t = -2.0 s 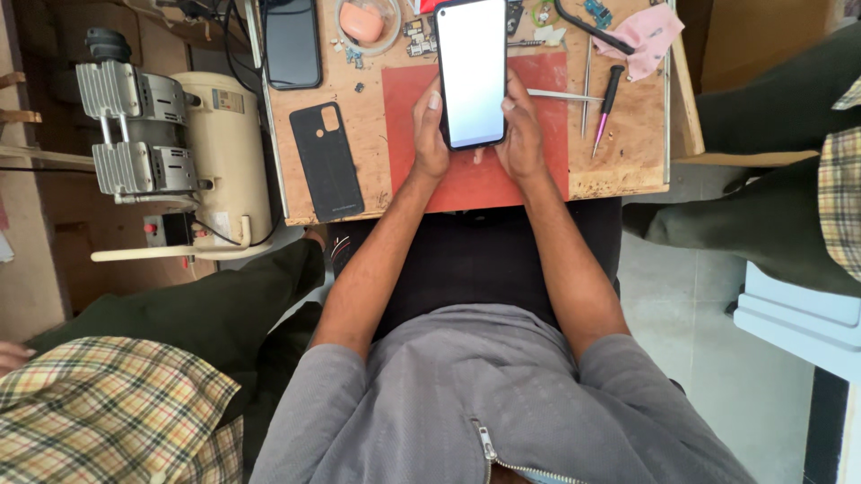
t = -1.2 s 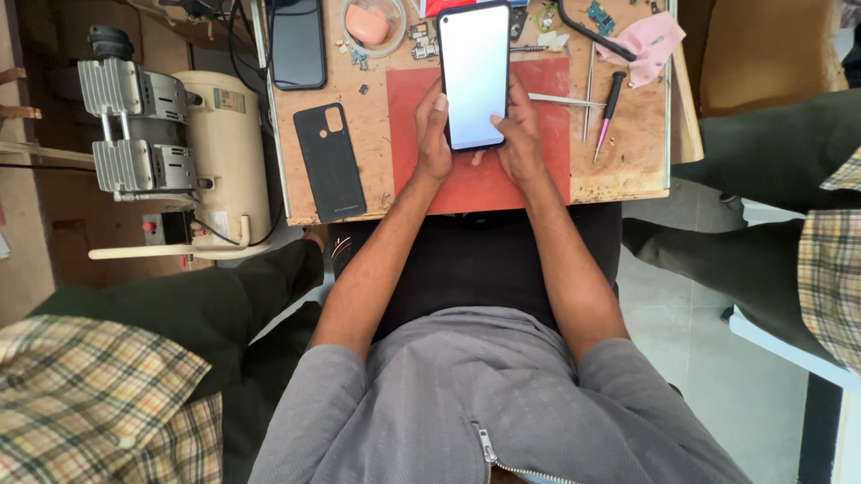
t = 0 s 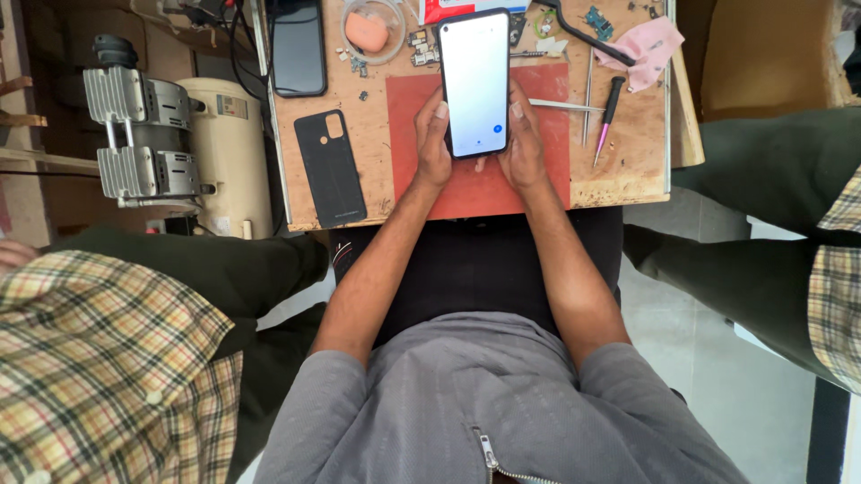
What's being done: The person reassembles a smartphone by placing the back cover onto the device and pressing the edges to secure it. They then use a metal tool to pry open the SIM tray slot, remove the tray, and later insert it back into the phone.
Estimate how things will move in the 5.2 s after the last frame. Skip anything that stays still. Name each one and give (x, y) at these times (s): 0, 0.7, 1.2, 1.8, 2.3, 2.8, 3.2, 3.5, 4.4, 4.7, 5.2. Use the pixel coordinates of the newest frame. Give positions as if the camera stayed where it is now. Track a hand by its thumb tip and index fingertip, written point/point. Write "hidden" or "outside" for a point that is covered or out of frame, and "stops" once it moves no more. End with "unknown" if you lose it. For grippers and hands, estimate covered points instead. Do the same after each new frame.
left hand: (443, 104)/(462, 78) (438, 101)/(459, 75) (439, 102)/(463, 82) (436, 102)/(465, 92) (458, 103)/(469, 92) (467, 105)/(467, 97) (439, 103)/(460, 95) (434, 103)/(459, 96) (435, 102)/(463, 96) stops
right hand: (521, 100)/(490, 72) (489, 131)/(489, 70) (492, 134)/(490, 72) (516, 104)/(486, 74) (516, 102)/(485, 73) (503, 111)/(482, 76) (472, 139)/(486, 71) (481, 138)/(485, 71) (487, 134)/(485, 75) stops

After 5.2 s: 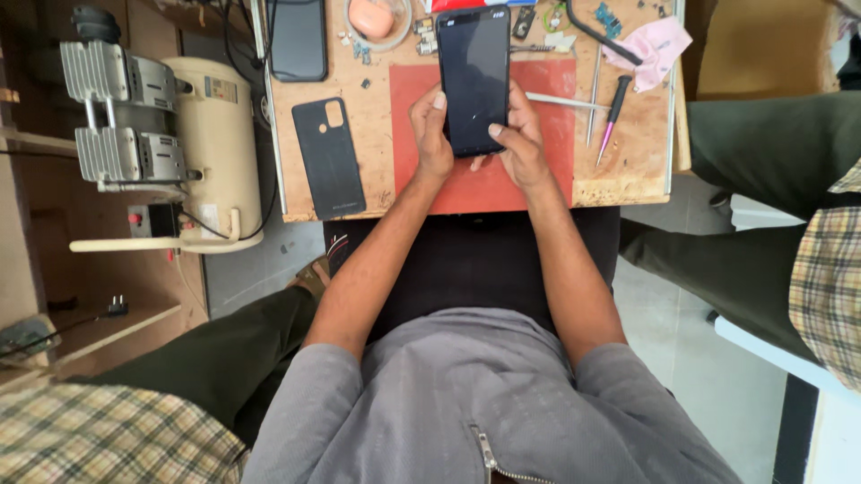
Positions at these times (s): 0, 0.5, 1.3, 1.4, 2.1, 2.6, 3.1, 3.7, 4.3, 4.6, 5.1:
right hand: (494, 127)/(491, 70) (492, 128)/(493, 69) (505, 123)/(491, 73) (506, 123)/(491, 72) (496, 138)/(495, 69) (493, 142)/(493, 71) (505, 140)/(493, 71) (507, 135)/(493, 72) (507, 132)/(492, 76) (505, 132)/(493, 74) (501, 137)/(494, 73)

